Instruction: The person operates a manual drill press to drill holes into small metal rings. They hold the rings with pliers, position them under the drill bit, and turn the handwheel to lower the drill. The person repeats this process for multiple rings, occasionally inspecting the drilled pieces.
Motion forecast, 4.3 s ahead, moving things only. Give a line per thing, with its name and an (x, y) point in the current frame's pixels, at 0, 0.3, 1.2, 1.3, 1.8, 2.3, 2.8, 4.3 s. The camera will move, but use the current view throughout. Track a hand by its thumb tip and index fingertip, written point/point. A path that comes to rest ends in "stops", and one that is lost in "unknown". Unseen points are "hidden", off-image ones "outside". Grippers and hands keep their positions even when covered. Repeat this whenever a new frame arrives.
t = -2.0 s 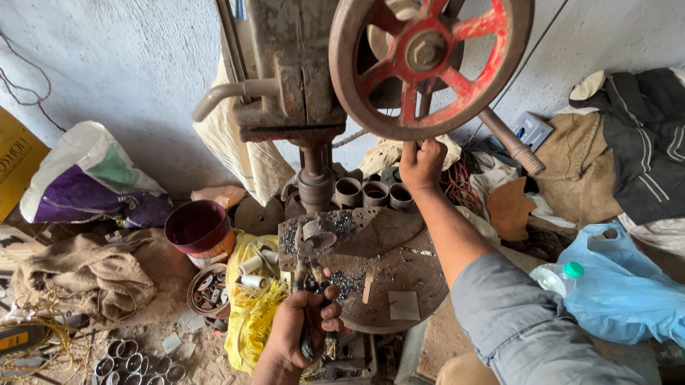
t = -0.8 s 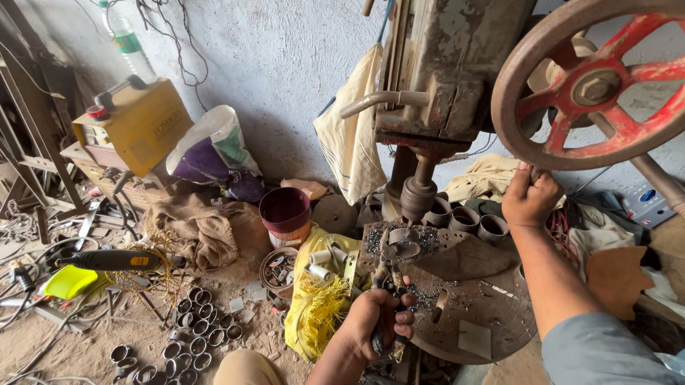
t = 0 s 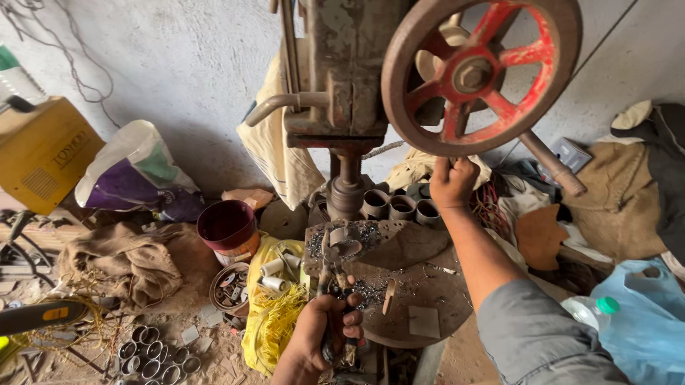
right hand: (442, 151)/(444, 158) (443, 149)/(444, 151) (444, 148)/(446, 155) (444, 148)/(447, 158) (442, 147)/(444, 157) (445, 148)/(445, 159) (437, 144)/(434, 140) (443, 156)/(442, 177)

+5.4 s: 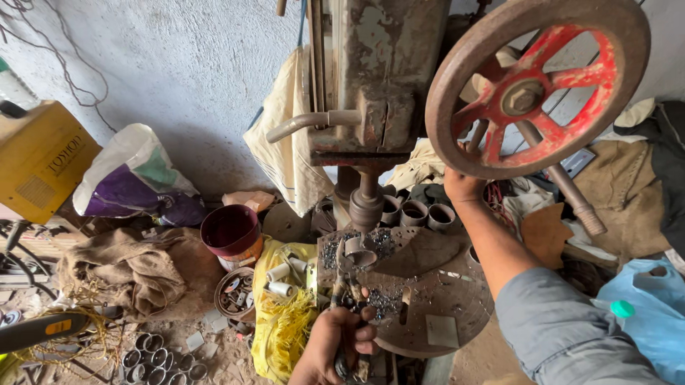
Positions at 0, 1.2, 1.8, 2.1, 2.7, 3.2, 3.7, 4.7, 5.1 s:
black-handled pliers: (346, 295) (340, 293) (349, 292) (349, 296) (337, 299) (357, 297) (380, 300) (388, 301) (387, 296)
drill press feed lever: (477, 137) (486, 141) (498, 146) (520, 148) (518, 146) (525, 144) (523, 141) (518, 146) (518, 146)
left hand: (357, 318)/(357, 305) (351, 315)/(355, 300) (357, 311)/(363, 303) (357, 315)/(364, 299) (349, 321)/(351, 309) (368, 340)/(350, 327) (413, 341)/(366, 290) (397, 304)/(410, 311) (388, 296)/(410, 299)
right hand: (452, 147)/(452, 143) (457, 168)/(463, 187) (474, 185)/(482, 208) (513, 204)/(517, 231) stops

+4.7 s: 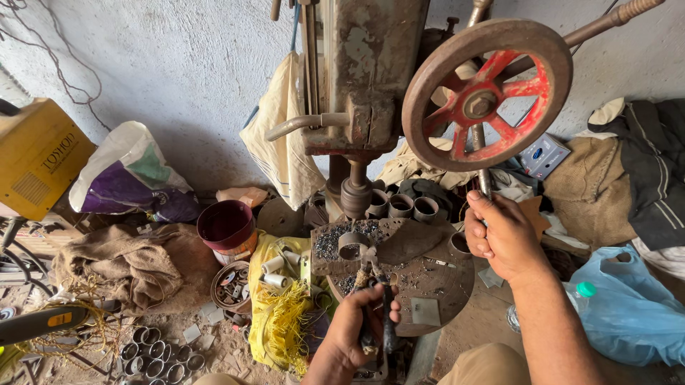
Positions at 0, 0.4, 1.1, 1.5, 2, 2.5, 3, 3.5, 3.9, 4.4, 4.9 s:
black-handled pliers: (372, 283) (372, 281) (368, 278) (368, 278) (370, 279) (370, 278) (369, 278) (368, 274) (373, 284) (367, 270) (369, 281)
drill press feed lever: (479, 144) (479, 145) (478, 147) (476, 144) (475, 143) (476, 143) (476, 144) (471, 141) (462, 152) (455, 140) (453, 151)
left hand: (380, 286)/(392, 291) (373, 280)/(392, 282) (370, 280)/(386, 280) (371, 280)/(388, 279) (373, 280)/(391, 278) (372, 280)/(391, 278) (372, 279)/(390, 278) (370, 276)/(388, 275) (378, 287)/(394, 288) (372, 276)/(387, 273) (374, 289)/(389, 284)
right hand: (475, 193)/(480, 215) (477, 194)/(480, 215) (475, 187)/(480, 210) (474, 187)/(481, 209) (473, 187)/(480, 209) (473, 188)/(481, 210) (474, 189)/(480, 210) (468, 185)/(475, 205) (431, 155)/(439, 159) (428, 147)/(434, 146) (428, 137)/(439, 130)

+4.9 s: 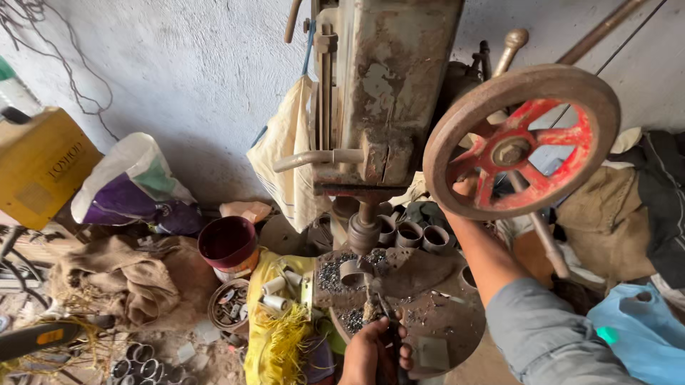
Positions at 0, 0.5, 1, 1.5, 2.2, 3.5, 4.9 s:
drill press feed lever: (471, 176) (478, 175) (471, 171) (473, 170) (470, 164) stops
right hand: (444, 161)/(456, 154) (442, 155)/(453, 147) (441, 154)/(452, 147) (442, 157)/(454, 150) (445, 171)/(473, 156) (445, 164)/(483, 148) (446, 166)/(472, 145)

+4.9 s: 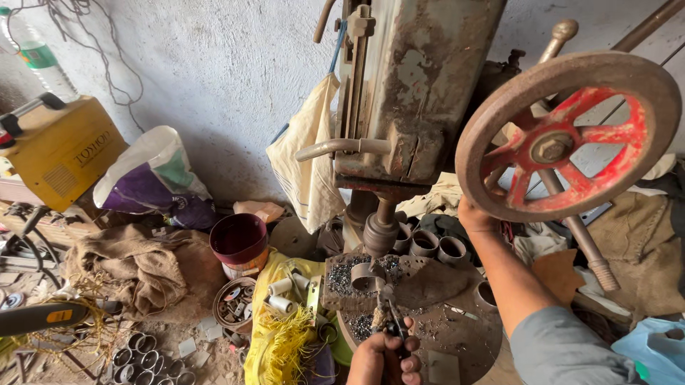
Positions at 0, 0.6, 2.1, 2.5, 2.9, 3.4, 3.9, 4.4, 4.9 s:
right hand: (468, 181)/(498, 161) (476, 182)/(485, 168) (469, 185)/(467, 183) stops

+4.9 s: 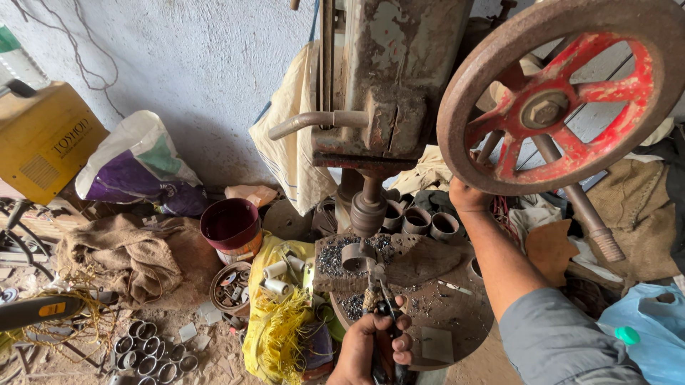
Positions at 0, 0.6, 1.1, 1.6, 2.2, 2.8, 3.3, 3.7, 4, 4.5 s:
right hand: (462, 157)/(459, 156) (462, 149)/(462, 146) (464, 138)/(464, 135) (462, 141)/(465, 135) (460, 148)/(466, 139) (464, 151)/(468, 145) (472, 170)/(465, 164) (473, 171)/(473, 181) (474, 172)/(474, 181) (474, 170)/(475, 188)

